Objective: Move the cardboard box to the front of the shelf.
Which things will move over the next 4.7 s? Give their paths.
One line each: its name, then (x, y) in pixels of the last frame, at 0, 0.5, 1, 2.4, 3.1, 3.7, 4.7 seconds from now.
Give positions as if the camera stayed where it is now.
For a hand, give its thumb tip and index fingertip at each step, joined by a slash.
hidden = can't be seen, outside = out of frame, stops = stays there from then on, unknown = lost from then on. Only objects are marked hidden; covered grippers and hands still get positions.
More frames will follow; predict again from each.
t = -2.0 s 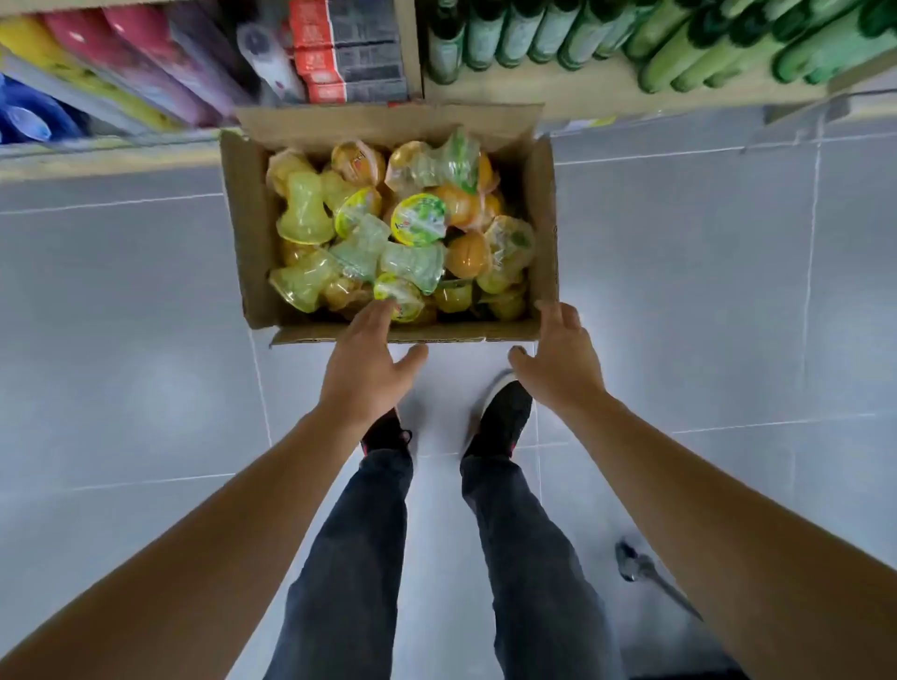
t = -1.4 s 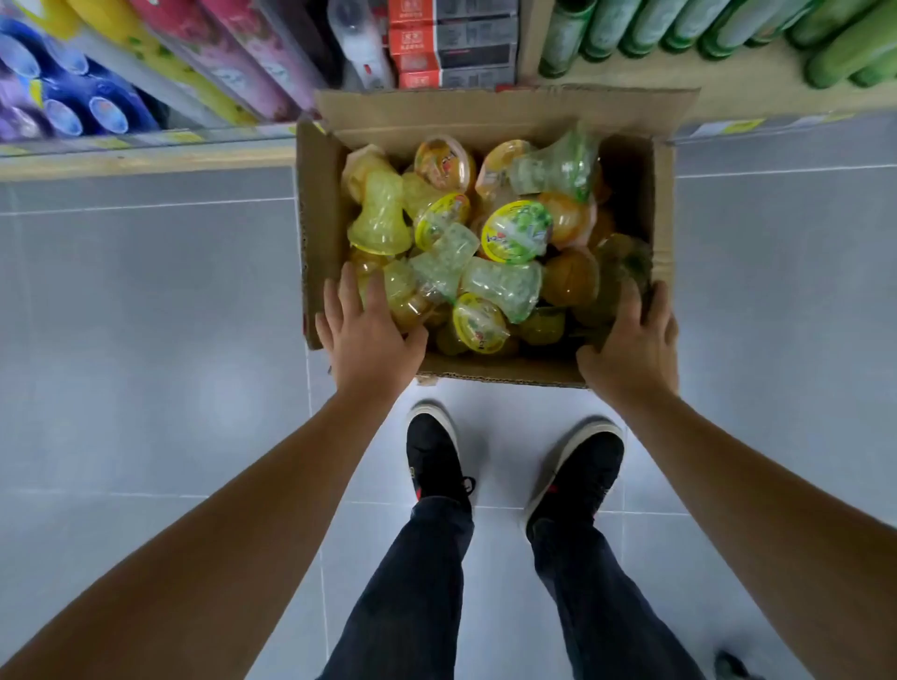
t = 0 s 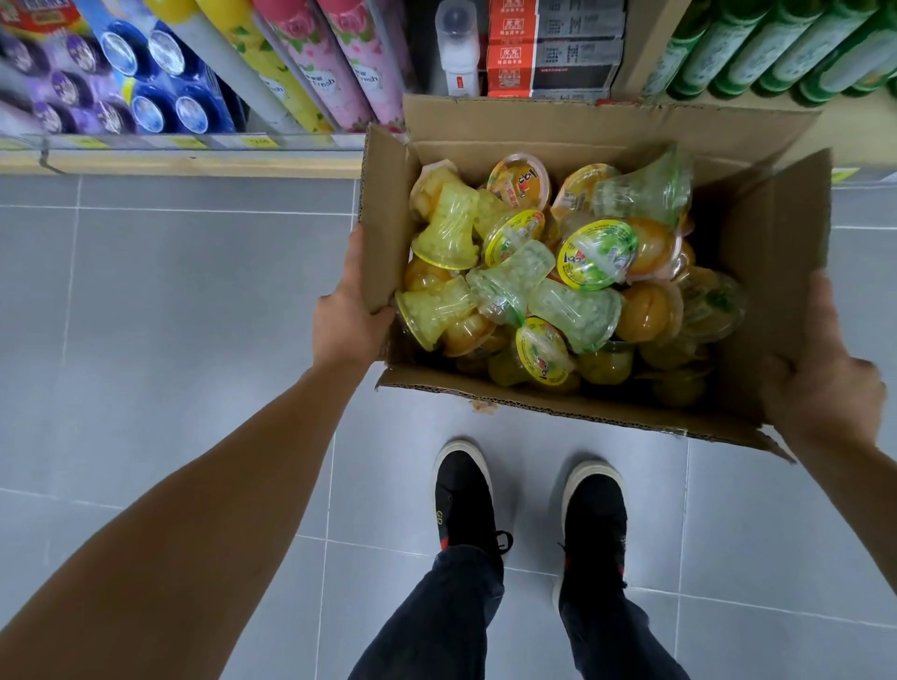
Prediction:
open cardboard box: (589, 269) (543, 351) (537, 375) hidden hidden hidden outside
left hand: (392, 300)/(350, 224) (333, 409)/(308, 325) (340, 364)/(307, 290) unknown
right hand: (778, 363)/(825, 274) (790, 405)/(803, 296) (736, 366)/(758, 271) unknown

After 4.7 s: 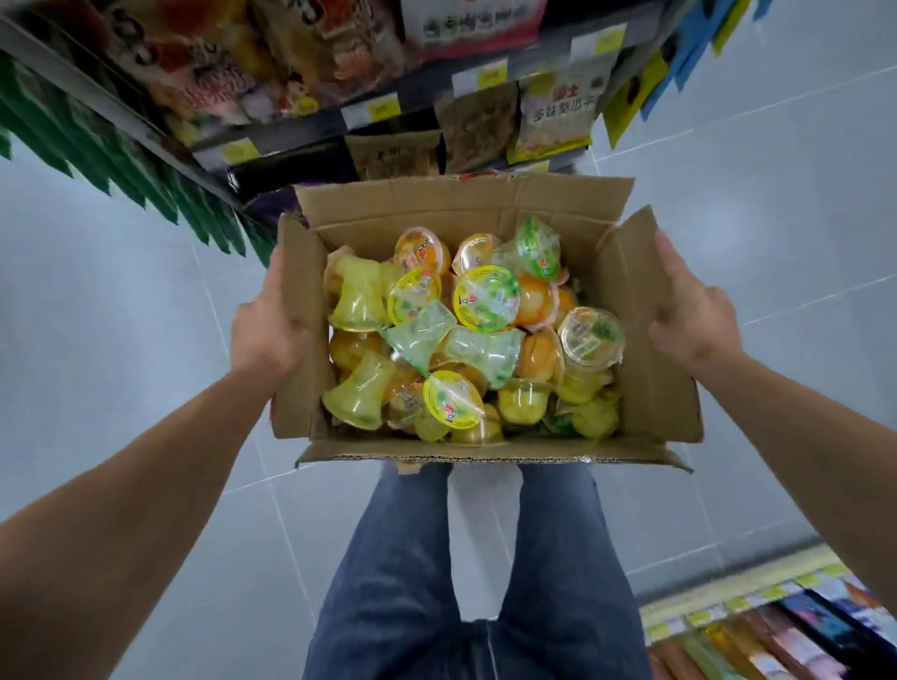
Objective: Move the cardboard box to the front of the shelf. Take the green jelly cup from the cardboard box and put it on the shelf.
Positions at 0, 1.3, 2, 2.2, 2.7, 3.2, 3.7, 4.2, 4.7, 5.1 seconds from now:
open cardboard box: (479, 325) (487, 260) (479, 254) (479, 254) (479, 254) (479, 254) (479, 254) (479, 254) (479, 254) hidden
green jelly cup: (419, 336) (419, 336) (419, 336) (419, 336) (444, 271) (440, 277) (426, 238) hidden hidden hidden
green jelly cup: (485, 352) (485, 352) (485, 352) (485, 352) (483, 268) (497, 270) (526, 228) outside hidden hidden
left hand: (298, 327)/(280, 238) (393, 279)/(374, 240) (426, 282)/(406, 259) (451, 278)/(432, 256) (454, 292)/(425, 270) (454, 289)/(425, 268) (445, 253)/(401, 219) unknown
right hand: (660, 319)/(665, 228) (558, 226)/(551, 181) (536, 248)/(535, 215) (512, 262)/(508, 240) (490, 290)/(495, 255) (496, 286)/(499, 255) (520, 253)/(524, 193) unknown

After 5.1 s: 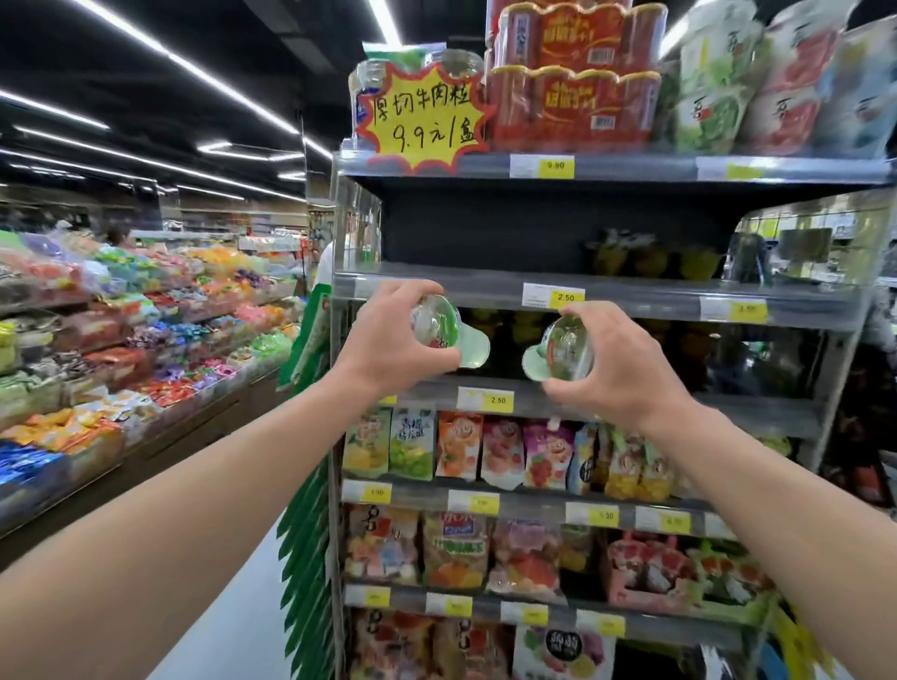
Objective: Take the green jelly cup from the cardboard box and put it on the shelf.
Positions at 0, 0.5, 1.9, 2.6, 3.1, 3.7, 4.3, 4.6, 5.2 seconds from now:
green jelly cup: (448, 332) (426, 226) (411, 239) (401, 239) (393, 239) stops
green jelly cup: (559, 352) (509, 234) (469, 244) (447, 243) stops
left hand: (454, 351)/(443, 287) (433, 248)/(417, 188) (416, 235)/(414, 203) (405, 236)/(404, 209) (396, 232)/(398, 207) (423, 242)/(417, 212) (469, 533)/(467, 499) outside/(455, 679) outside
right hand: (542, 384)/(561, 311) (495, 263)/(511, 204) (465, 246)/(462, 209) (441, 244)/(439, 207) (434, 238)/(431, 206) (450, 252)/(459, 219) (492, 566)/(499, 521) outside outside

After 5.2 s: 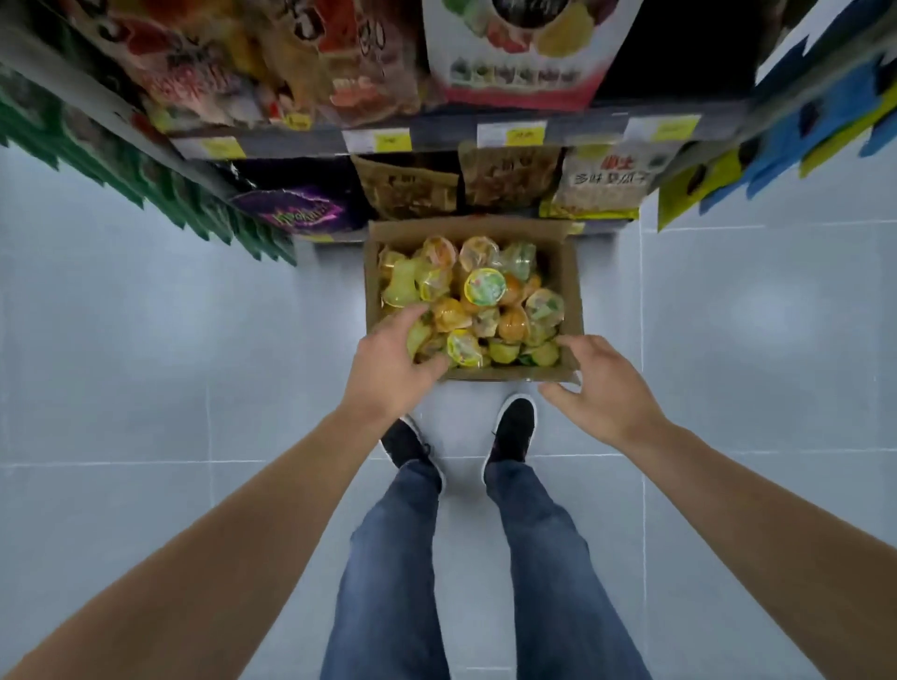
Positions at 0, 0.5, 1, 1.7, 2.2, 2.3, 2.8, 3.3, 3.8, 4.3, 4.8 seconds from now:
green jelly cup: (484, 287) (484, 287) (492, 285) (450, 295) (368, 330) (316, 415) hidden hidden hidden hidden hidden
green jelly cup: (516, 261) (516, 261) (517, 259) (522, 291) (605, 379) (714, 488) hidden hidden hidden hidden hidden
left hand: (446, 358)/(429, 307) (489, 313)/(482, 272) (486, 311)/(493, 263) (463, 321)/(444, 266) (406, 408)/(359, 242) (378, 529)/(299, 270) unknown
right hand: (541, 383)/(557, 344) (528, 322)/(542, 297) (507, 268)/(532, 240) (507, 318)/(532, 263) (556, 455)/(567, 239) (610, 575)/(633, 230) unknown

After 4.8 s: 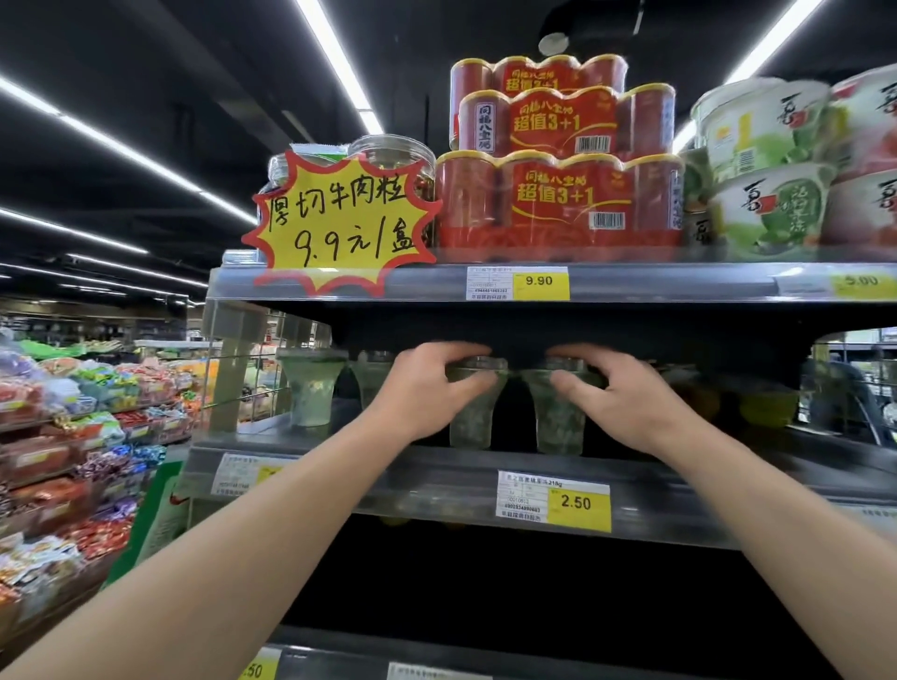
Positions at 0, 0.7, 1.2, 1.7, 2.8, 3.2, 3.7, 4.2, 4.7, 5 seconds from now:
green jelly cup: (558, 407) (543, 401) (533, 398) (534, 418) stops
left hand: (493, 372)/(487, 348) (471, 362)/(475, 345) (469, 358)/(470, 344) (484, 376)/(474, 346) unknown
right hand: (549, 373)/(544, 350) (549, 361)/(536, 350) (532, 359)/(527, 347) (544, 385)/(548, 352) unknown

